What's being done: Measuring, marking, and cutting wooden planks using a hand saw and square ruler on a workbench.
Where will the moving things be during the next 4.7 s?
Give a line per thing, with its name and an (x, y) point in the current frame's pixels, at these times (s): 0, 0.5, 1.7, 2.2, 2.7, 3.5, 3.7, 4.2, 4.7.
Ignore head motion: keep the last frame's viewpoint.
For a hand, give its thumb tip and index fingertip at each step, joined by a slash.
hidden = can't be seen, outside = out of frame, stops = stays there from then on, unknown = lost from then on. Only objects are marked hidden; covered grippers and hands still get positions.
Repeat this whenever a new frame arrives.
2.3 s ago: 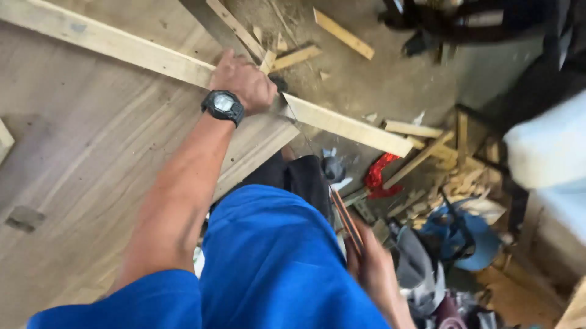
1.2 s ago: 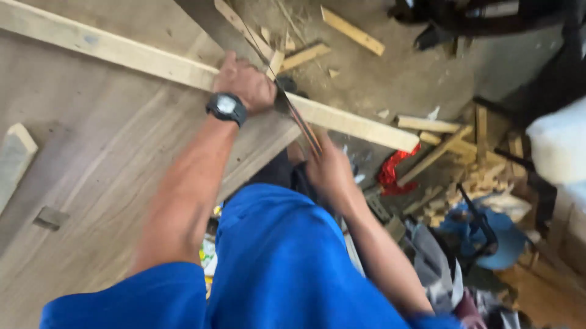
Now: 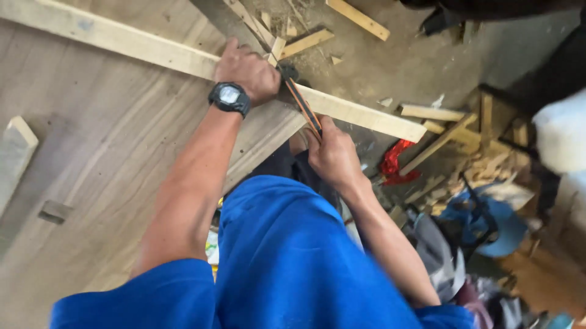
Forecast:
hand saw with orange handle: (279, 71) (287, 78) (299, 99) (298, 113) (284, 89) (278, 82) (279, 86) (282, 93) (292, 122)
pale wooden plank: (156, 50) (162, 55) (157, 48) (132, 43) (119, 33) (162, 44) (171, 48) (323, 90) (320, 87)
left hand: (277, 69)/(257, 87) (277, 65)/(257, 66) (280, 76)/(261, 88) (280, 72)/(273, 74) (274, 70)/(268, 75) (275, 62)/(257, 69) (275, 62)/(255, 71) (272, 53)/(259, 58) (267, 40)/(257, 60)
right hand: (307, 133)/(313, 123) (318, 147)/(317, 135) (320, 154)/(322, 143) (313, 139)/(312, 141) (313, 130)/(317, 134) (309, 134)/(311, 128) (309, 134)/(313, 133) (307, 128)/(312, 126) (370, 147)/(372, 137)

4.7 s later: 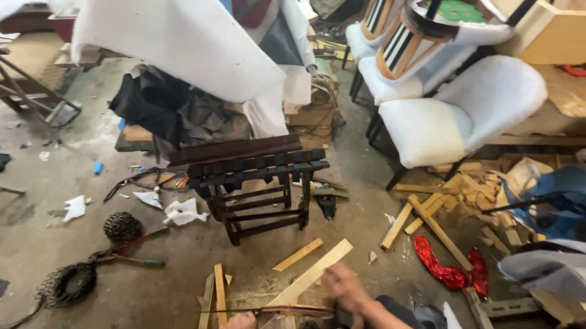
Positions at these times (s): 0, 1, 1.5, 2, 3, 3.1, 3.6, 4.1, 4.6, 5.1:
hand saw with orange handle: (261, 310) (261, 310) (261, 310) (261, 310) (236, 305) (244, 306) (253, 309) (272, 305) (289, 303) (304, 306)
pale wooden plank: (288, 294) outside outside outside outside outside outside outside outside outside
left hand: (243, 311)/(248, 324) (248, 311)/(246, 328) (249, 309)/(247, 326) (252, 308)/(248, 317) (251, 310)/(253, 318) (257, 312)/(258, 326) (254, 317)/(255, 328) stops

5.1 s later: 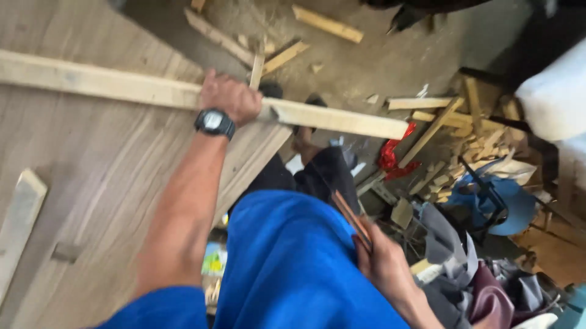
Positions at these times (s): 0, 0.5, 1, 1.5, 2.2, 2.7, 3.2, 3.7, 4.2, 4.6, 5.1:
hand saw with orange handle: (320, 169) (305, 150) (283, 125) (268, 98) (305, 161) (275, 113) (323, 169) (311, 161) (294, 138) (307, 153) (307, 154)
right hand: (353, 240)/(355, 219) (340, 216)/(340, 198) (311, 174)/(311, 168) (295, 146)/(299, 127) (341, 227)/(341, 214) (299, 157)/(304, 139) (365, 240)/(362, 216) (356, 227)/(356, 211) (327, 193)/(334, 172) (348, 218)/(347, 201) (342, 201)/(342, 191)

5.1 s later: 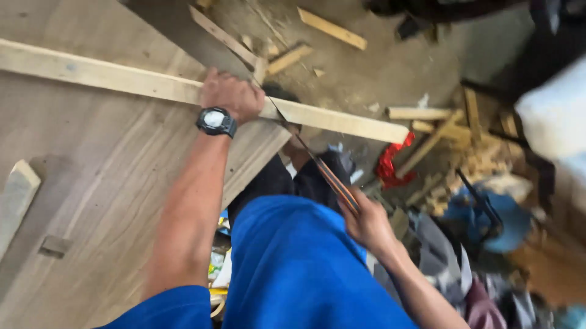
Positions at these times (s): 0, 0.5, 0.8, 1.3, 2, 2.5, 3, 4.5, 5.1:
hand saw with orange handle: (309, 154) (282, 118) (341, 151) (336, 160) (364, 178) (188, 104) (142, 144) (153, 138) (153, 138)
pale wooden plank: (142, 82) (128, 82) (103, 78) (97, 66) (140, 66) (144, 193) (160, 222) outside outside
gray-stained plank with pointed ends: (11, 210) (11, 210) (11, 210) (11, 210) (11, 210) (11, 210) (11, 210) (11, 210) (53, 218)
left hand: (257, 86)/(240, 104) (255, 87)/(235, 95) (254, 84)/(232, 106) (250, 80)/(232, 106) (317, 187)/(323, 183) outside outside outside outside
right hand: (342, 204)/(342, 194) (326, 166)/(313, 143) (372, 201)/(373, 185) (363, 212)/(364, 196) (364, 249)/(367, 264) (287, 201)/(289, 190) (220, 222)/(229, 210) outside outside

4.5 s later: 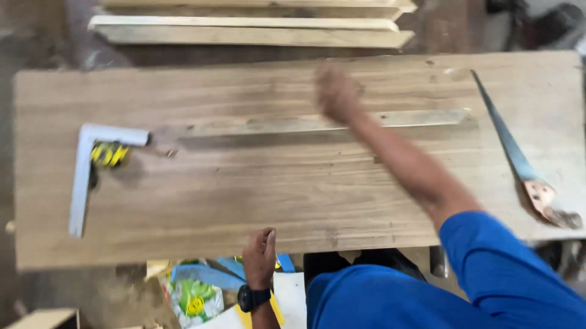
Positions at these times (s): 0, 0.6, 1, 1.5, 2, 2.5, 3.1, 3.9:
gray-stained plank with pointed ends: (316, 123) (313, 134) (313, 136) (313, 136) (313, 135) (314, 135) (313, 136) (318, 135)
left hand: (273, 233)/(272, 231) (301, 74)/(298, 44) (311, 48)/(301, 12) (311, 46)/(303, 6) (313, 48)/(304, 7) (314, 46)/(304, 9) (313, 48)/(303, 11) (316, 49)/(303, 19)
right hand: (321, 96)/(321, 75) (376, 96)/(378, 95) (378, 93)/(381, 93) stops

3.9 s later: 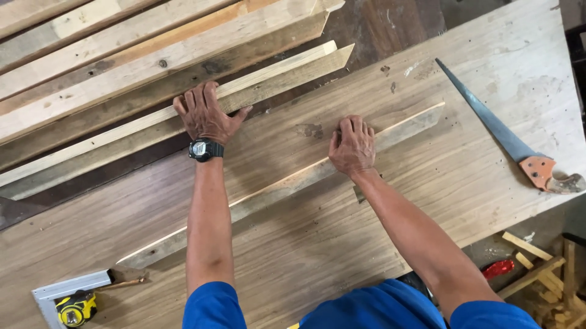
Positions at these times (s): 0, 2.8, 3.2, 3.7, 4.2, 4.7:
gray-stained plank with pointed ends: (288, 185) (282, 181) (307, 195) (364, 212) (522, 192) outside
long wooden plank with knots: (156, 93) (228, 106) (287, 235) (367, 289) (358, 248) (322, 263)
left hand: (246, 107)/(214, 86) (211, 103)/(219, 92) (376, 274)/(341, 230) (487, 316)/(426, 273) (410, 259)/(387, 245) (380, 274)/(370, 246)
right hand: (336, 134)/(341, 129) (321, 137)/(332, 125) (332, 197)/(326, 172) (430, 245)/(432, 224) (531, 265)/(529, 265) (564, 281)/outside

